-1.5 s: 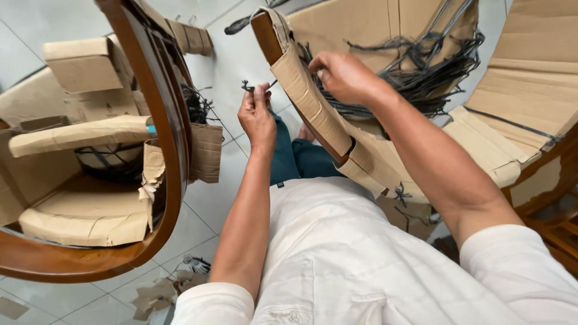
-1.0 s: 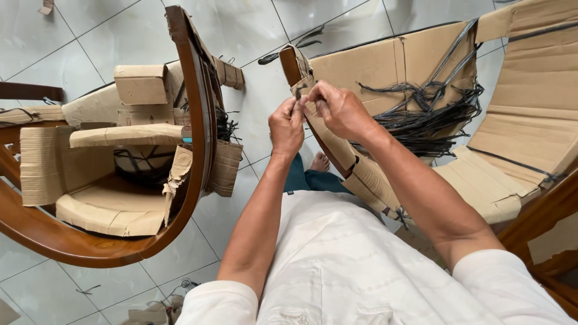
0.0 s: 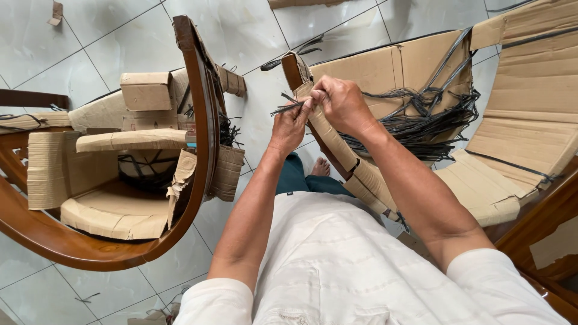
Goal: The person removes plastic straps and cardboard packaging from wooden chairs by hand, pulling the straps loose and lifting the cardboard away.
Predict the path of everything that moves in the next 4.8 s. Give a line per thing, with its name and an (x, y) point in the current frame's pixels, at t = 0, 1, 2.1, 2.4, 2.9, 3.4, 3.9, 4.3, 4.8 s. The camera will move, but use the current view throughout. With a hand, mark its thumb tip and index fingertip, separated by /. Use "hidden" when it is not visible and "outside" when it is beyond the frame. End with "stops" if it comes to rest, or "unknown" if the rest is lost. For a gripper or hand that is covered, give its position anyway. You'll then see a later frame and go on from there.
black plastic strap: (294, 105) (317, 94) (300, 92) (299, 93) (302, 107) (300, 106) (297, 102) (303, 104) (310, 100)
left hand: (311, 97)/(316, 105) (304, 97)/(307, 100) (299, 84)/(301, 96) (299, 82)/(301, 94) (278, 88)/(279, 75) (300, 115)/(294, 114) (291, 112)/(289, 116) (289, 114)/(289, 116) (310, 104)/(314, 98)
right hand: (313, 92)/(315, 97) (347, 73)/(344, 77) (300, 104)/(299, 98) (303, 108)/(302, 109) (304, 109)/(300, 113) (301, 105)/(299, 111) (304, 95)/(305, 96) (318, 96)/(320, 101) (314, 101)/(316, 108)

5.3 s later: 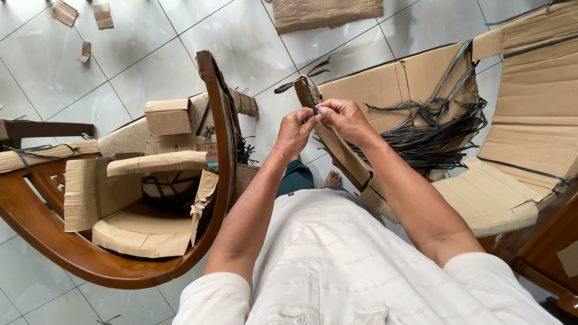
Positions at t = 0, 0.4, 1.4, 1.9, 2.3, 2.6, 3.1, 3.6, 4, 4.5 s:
creased cardboard piece: (376, 199) (376, 199) (376, 199) (376, 199) (376, 199) (376, 199) (397, 199) (423, 214) (420, 231) (407, 243)
left hand: (320, 117)/(322, 117) (311, 111)/(312, 108) (310, 122)/(310, 100) (311, 122)/(312, 119) (313, 123)/(311, 123) (308, 128)/(306, 128) (303, 171)/(299, 168) (360, 193)/(356, 191) (365, 194)/(348, 184) (382, 200)/(354, 190)
right hand: (321, 108)/(315, 108) (317, 117)/(318, 116) (318, 119)/(314, 116) (317, 115)/(315, 119) (317, 115)/(315, 115) (324, 111)/(326, 114) (378, 170)/(377, 171) (386, 214)/(385, 188) (394, 203)/(389, 194) (374, 224)/(386, 198)

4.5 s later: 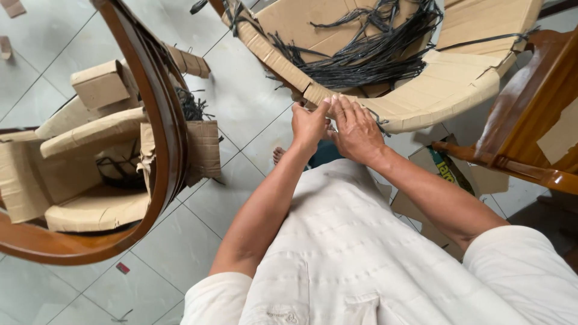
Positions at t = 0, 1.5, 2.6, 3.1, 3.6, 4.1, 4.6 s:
black plastic strap: hidden hidden hidden hidden (329, 8) (322, 12) outside
creased cardboard piece: (329, 102) (333, 97) (337, 79) (338, 82) (337, 81) (331, 78) (330, 80)
left hand: (328, 102)/(304, 106) (327, 98)/(313, 112) (327, 94)/(315, 106) (325, 98)/(314, 111) (326, 96)/(316, 109) (327, 93)/(313, 103) (326, 96)/(311, 106)
right hand: (330, 135)/(334, 101) (330, 92)/(325, 93) (357, 42)/(355, 40) (393, 21)/(388, 21) (385, 21)/(385, 17) (326, 17)/(332, 8) outside

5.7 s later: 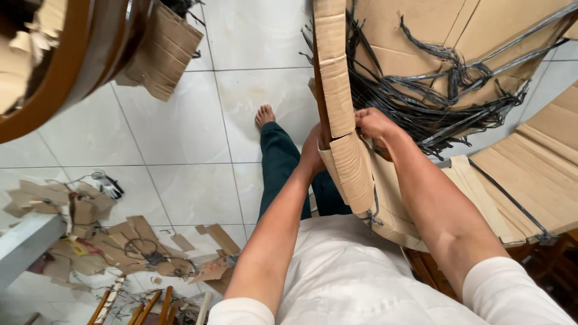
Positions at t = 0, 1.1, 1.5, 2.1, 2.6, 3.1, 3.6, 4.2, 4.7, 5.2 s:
black plastic strap: (358, 129) (306, 172) (427, 211) (386, 228) (360, 255) (369, 243) (383, 245) (376, 218) (358, 210) (359, 213)
left hand: (336, 129)/(327, 111) (292, 181)/(294, 184) (332, 234)/(333, 244) (364, 231)/(372, 222) (369, 231)/(374, 230) (360, 214)/(363, 213) (358, 207)/(353, 207) (357, 204)/(354, 201) (347, 182)/(347, 181) (350, 186)/(347, 185)
right hand: (348, 121)/(346, 125) (392, 139)/(392, 147) (417, 185)/(412, 188) (374, 238)/(379, 240) (378, 234)/(373, 223) (397, 248)/(401, 254) (426, 269)/(424, 272) (394, 214)/(396, 200) (365, 217)/(362, 209) (361, 215)/(359, 208)

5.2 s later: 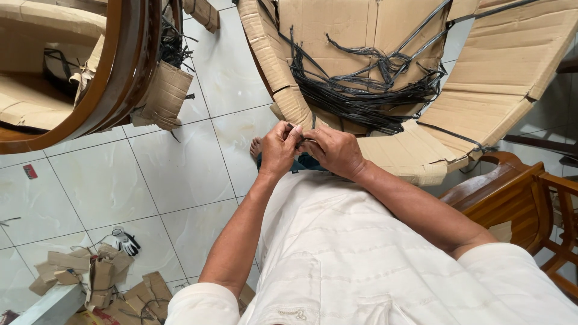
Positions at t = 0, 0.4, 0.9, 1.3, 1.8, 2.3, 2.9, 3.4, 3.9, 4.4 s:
black plastic strap: (304, 137) (306, 135) (314, 130) (296, 135) (296, 138) (297, 145) (301, 144) (309, 143) (315, 139) (325, 140)
left hand: (299, 126)/(300, 131) (298, 131)/(298, 135) (297, 131)/(298, 136) (297, 132)/(298, 137) (291, 127)/(294, 134) (292, 130)/(296, 139) (307, 150)/(304, 147) (295, 153)/(295, 154) (297, 154)/(297, 158) (296, 141)/(299, 147)
right hand: (307, 139)/(304, 134) (309, 136)/(304, 131) (336, 119)/(329, 112) (304, 142)/(292, 128) (297, 136)/(299, 133) (297, 150)/(304, 148) (305, 143)/(307, 144) (324, 133)/(330, 133) (336, 127)/(341, 131) (355, 140)/(360, 148)

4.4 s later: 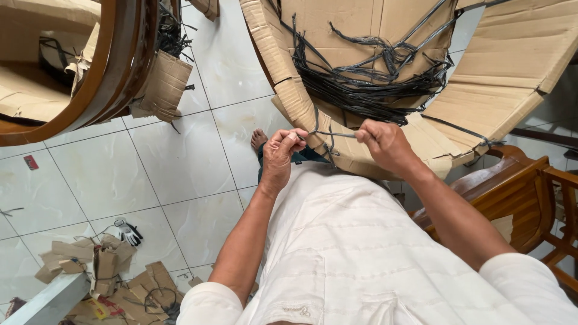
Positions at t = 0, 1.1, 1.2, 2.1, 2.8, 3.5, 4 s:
black plastic strap: (325, 134) (299, 121) (299, 120) (299, 115) (299, 113) (304, 115) (307, 129)
left hand: (295, 135)/(299, 140) (306, 128)/(308, 132) (307, 129)/(309, 132) (304, 137)/(294, 113) (303, 137)/(295, 114) (299, 134)/(300, 114) (306, 139)/(303, 130)
right hand: (356, 134)/(361, 142) (310, 126)/(303, 116) (309, 125)/(303, 124) (306, 127)/(308, 125) (308, 127)/(305, 127) (311, 128)/(310, 130) (309, 131)/(308, 133)

